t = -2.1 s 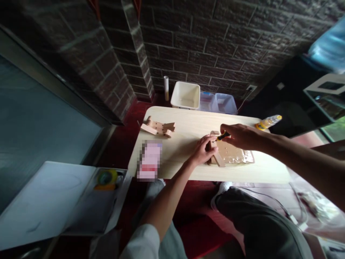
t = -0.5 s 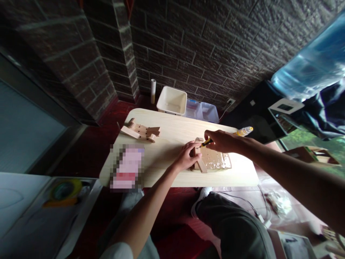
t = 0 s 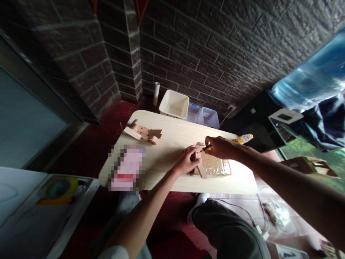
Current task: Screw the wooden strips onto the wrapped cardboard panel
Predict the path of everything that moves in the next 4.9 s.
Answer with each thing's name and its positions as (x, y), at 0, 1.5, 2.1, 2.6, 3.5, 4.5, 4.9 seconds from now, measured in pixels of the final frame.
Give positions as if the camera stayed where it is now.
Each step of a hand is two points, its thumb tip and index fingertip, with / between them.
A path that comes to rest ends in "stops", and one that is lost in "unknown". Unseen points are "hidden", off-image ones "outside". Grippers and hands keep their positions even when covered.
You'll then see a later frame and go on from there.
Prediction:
right hand: (207, 151)/(207, 146) (205, 147)/(202, 146) (210, 144)/(205, 134) (216, 142)/(209, 136) (205, 150)/(206, 147) stops

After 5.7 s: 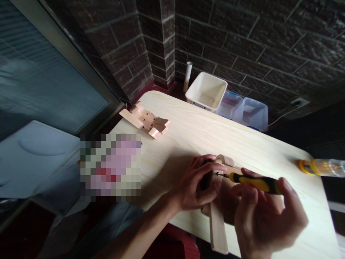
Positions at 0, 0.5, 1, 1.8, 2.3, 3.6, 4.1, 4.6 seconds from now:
right hand: (243, 188)/(286, 183) (241, 187)/(286, 183) (239, 186)/(285, 181) (237, 188)/(275, 184) (227, 192)/(270, 181) (238, 188)/(281, 180) (237, 190)/(280, 189) (237, 186)/(278, 187)

